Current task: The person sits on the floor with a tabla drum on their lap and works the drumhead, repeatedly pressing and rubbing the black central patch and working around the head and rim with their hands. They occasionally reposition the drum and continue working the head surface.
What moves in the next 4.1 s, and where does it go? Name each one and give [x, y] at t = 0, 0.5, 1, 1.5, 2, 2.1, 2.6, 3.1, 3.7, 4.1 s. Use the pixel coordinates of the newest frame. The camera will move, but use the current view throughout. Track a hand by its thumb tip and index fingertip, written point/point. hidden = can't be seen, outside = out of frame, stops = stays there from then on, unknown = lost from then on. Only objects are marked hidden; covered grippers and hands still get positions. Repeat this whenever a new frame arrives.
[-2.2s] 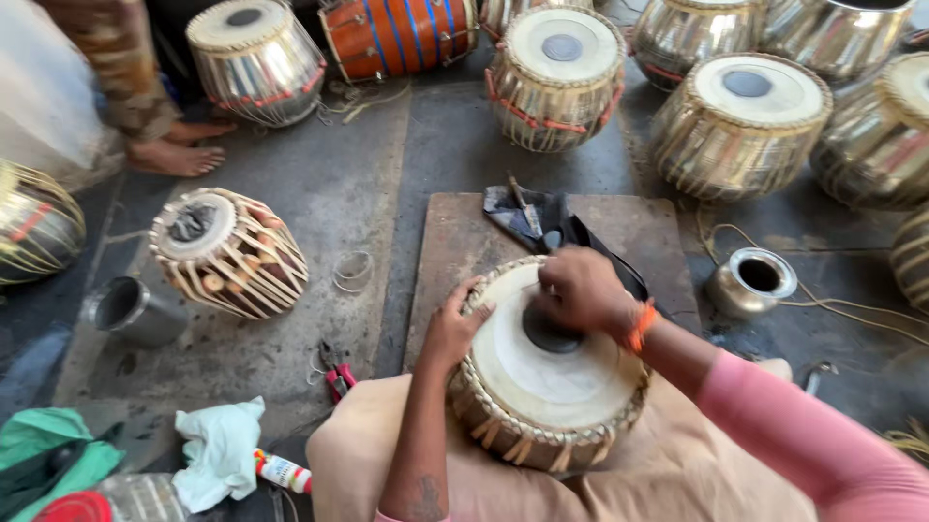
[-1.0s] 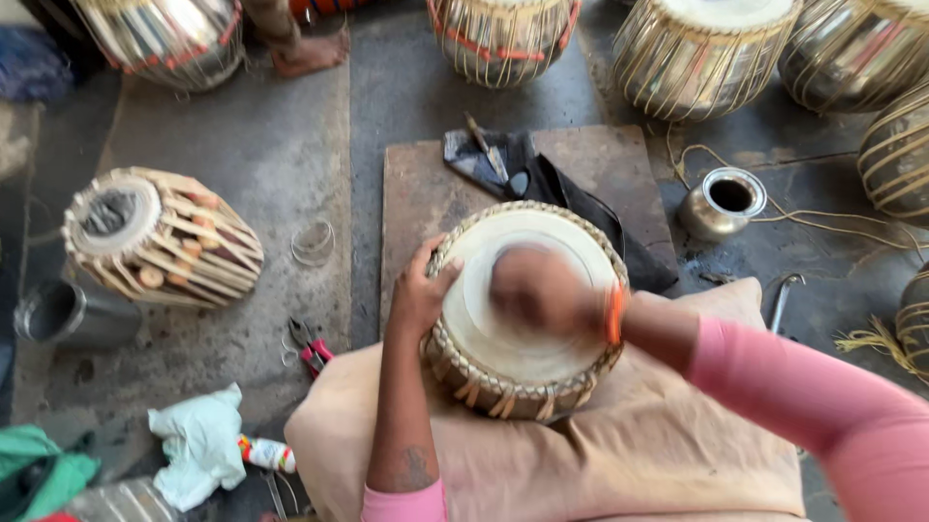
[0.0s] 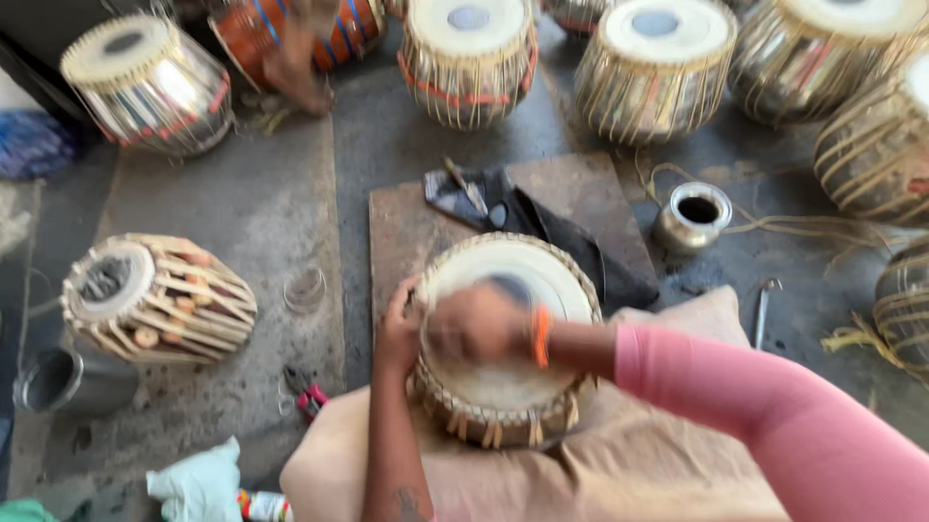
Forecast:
left hand: [425, 295]/[419, 277] [423, 293]/[415, 278] [424, 294]/[419, 275] [421, 294]/[414, 278] [421, 293]/[412, 274] [430, 298]/[409, 275] [474, 258]/[469, 257] [475, 235]/[470, 245] [474, 244]/[469, 255] [480, 247]/[476, 259]
right hand: [453, 265]/[449, 259] [462, 276]/[459, 268] [458, 267]/[453, 255] [459, 291]/[452, 279] [448, 315]/[445, 304] [436, 308]/[437, 292] [529, 262]/[537, 226] [530, 253]/[527, 225] stops

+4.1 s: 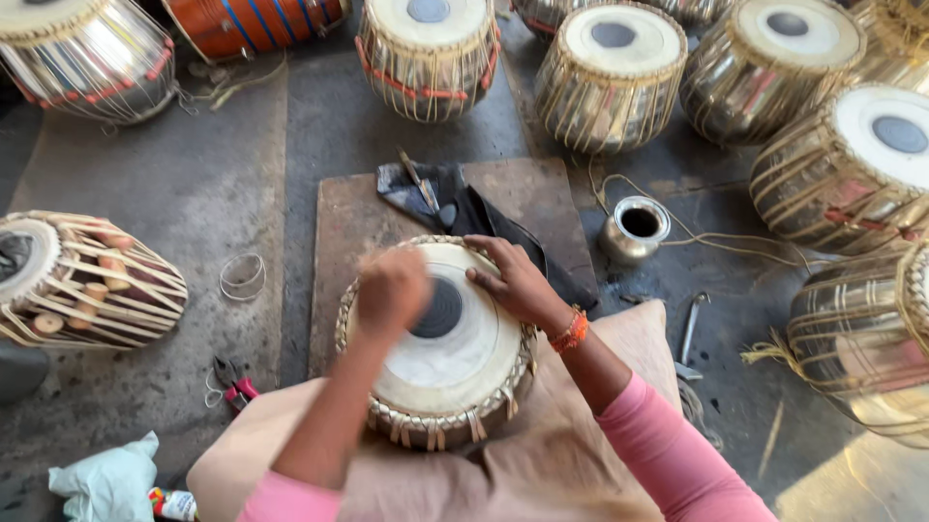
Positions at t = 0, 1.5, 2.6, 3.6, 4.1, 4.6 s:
left hand: [418, 258]/[413, 270] [401, 252]/[398, 261] [405, 257]/[400, 268] [437, 278]/[429, 276] [410, 255]/[402, 265] [428, 255]/[421, 263]
right hand: [467, 273]/[465, 237] [467, 270]/[467, 237] [465, 271]/[465, 239] [453, 293]/[466, 233] [480, 291]/[482, 256] [477, 292]/[477, 262]

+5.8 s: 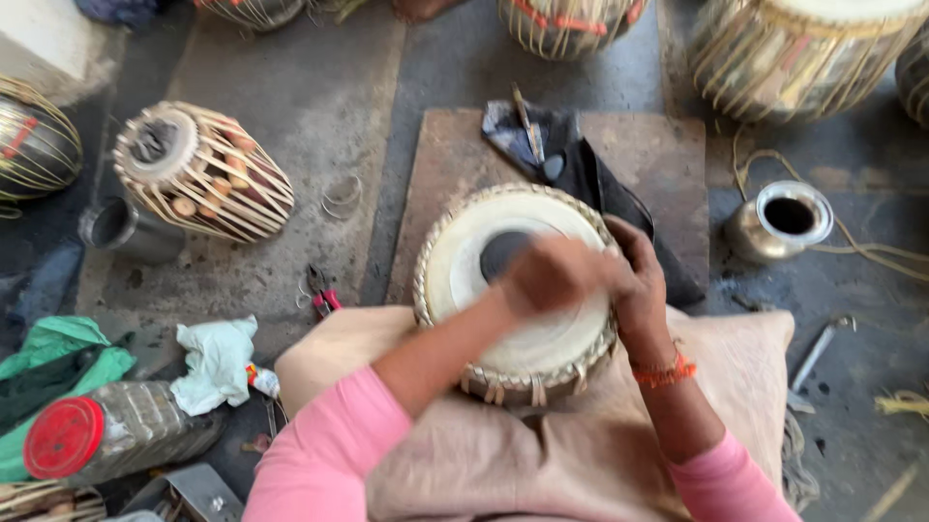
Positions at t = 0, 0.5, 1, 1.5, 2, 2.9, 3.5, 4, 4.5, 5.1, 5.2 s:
wooden tabla drum with cream head and black patch: [517, 293] [508, 279] [504, 266] [503, 263] [506, 269] [501, 270] [508, 274] [492, 270] [508, 282] [522, 288] [526, 288]
small dark polishing stone: hidden hidden hidden hidden hidden hidden hidden hidden hidden [557, 249] [558, 228]
left hand: [582, 244]/[583, 240] [552, 170]/[551, 165] [561, 166]/[559, 163] [544, 154]/[544, 151] [509, 174]/[510, 169] [486, 193]/[488, 184] [501, 195]/[504, 182] [560, 204]/[568, 189] [576, 207]/[584, 190] [496, 208]/[476, 171] [478, 209]/[472, 188]
right hand: [608, 250]/[605, 221] [594, 226]/[592, 200] [585, 205]/[587, 177] [595, 207]/[592, 182] [589, 214]/[589, 184] [582, 214]/[585, 182] [593, 222]/[599, 186] [579, 225]/[586, 188] [607, 242]/[610, 212] [547, 245]/[574, 239] [537, 249]/[566, 252]

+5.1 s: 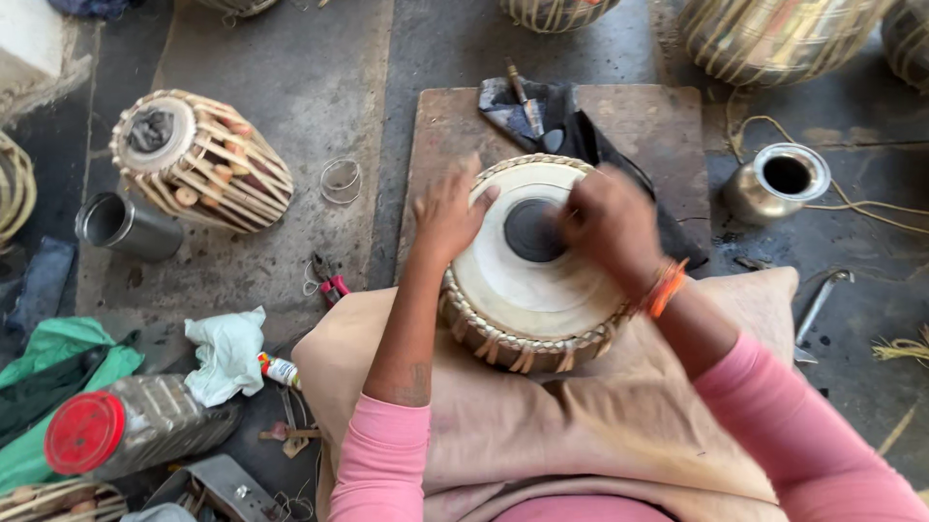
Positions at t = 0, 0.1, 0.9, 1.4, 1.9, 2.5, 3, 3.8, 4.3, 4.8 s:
wooden tabla drum with cream head and black patch: [534, 264] [537, 264] [552, 248] [559, 255] [553, 263] [546, 267] [547, 265] [555, 253] [556, 260] [539, 263]
small dark polishing stone: [570, 222] [570, 202] [549, 246] [576, 168] [524, 285] hidden hidden [561, 180] [542, 207] [520, 239]
left hand: [506, 185]/[483, 150] [486, 188]/[477, 168] [519, 161]/[504, 136] [506, 178]/[493, 159] [496, 189]/[482, 170] [499, 198]/[482, 168] [500, 196]/[484, 168] [508, 181]/[485, 157] [488, 189]/[479, 165] [35, 192]/outside
right hand: [561, 218]/[587, 211] [550, 223]/[579, 224] [516, 265]/[537, 257] [547, 177]/[573, 179] [511, 262]/[522, 252] [509, 247]/[527, 236] [519, 209]/[529, 211] [529, 190]/[545, 188] [490, 251]/[515, 245] [512, 250]/[517, 244]

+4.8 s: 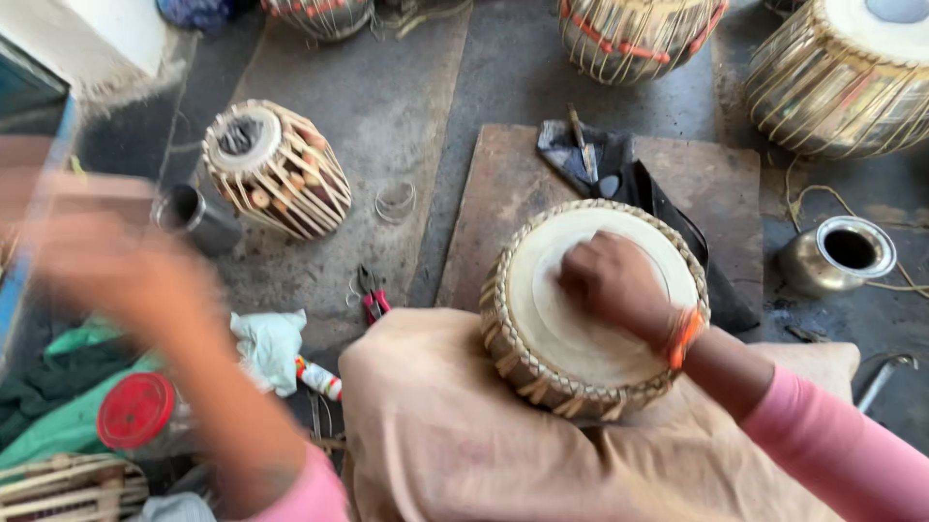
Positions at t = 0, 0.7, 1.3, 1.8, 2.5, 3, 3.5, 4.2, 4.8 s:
small dark polishing stone: [576, 283] hidden hidden hidden hidden hidden hidden [559, 236] [559, 227]
left hand: [169, 190]/[80, 162] [551, 258]/[538, 221] [551, 255]/[538, 216] [550, 252]/[542, 218] [552, 247]/[543, 216] [557, 247]/[548, 213] [552, 235]/[549, 214] [540, 232]/[546, 216] [527, 226]/[539, 221]
right hand: [567, 293]/[572, 287] [554, 315]/[576, 302] [563, 307]/[582, 301] [557, 300]/[578, 289] [586, 238]/[593, 243] [577, 245]/[587, 238] [574, 223]/[583, 225] [543, 242]/[556, 236] [537, 260]/[535, 248]

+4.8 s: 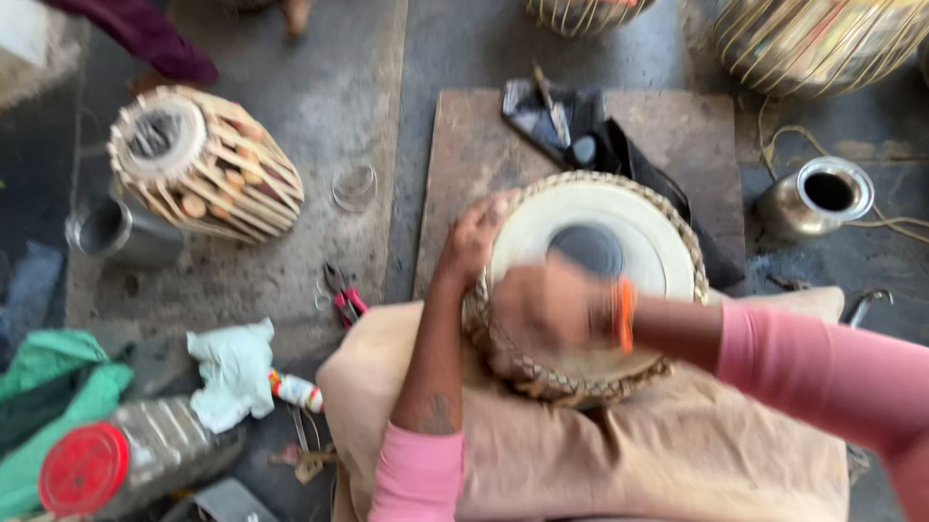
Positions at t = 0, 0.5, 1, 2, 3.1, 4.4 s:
small dark polishing stone: [538, 201] [537, 193] hidden hidden hidden [549, 238]
left hand: [503, 203]/[515, 194] [504, 203]/[513, 194] [502, 203]/[515, 196] [501, 202]/[516, 196] [506, 196]/[521, 188] outside
right hand: [518, 239]/[514, 226] [515, 218]/[524, 204] [538, 214]/[533, 200] [539, 223]/[531, 205] [529, 253]/[522, 250] [520, 239]/[546, 237]

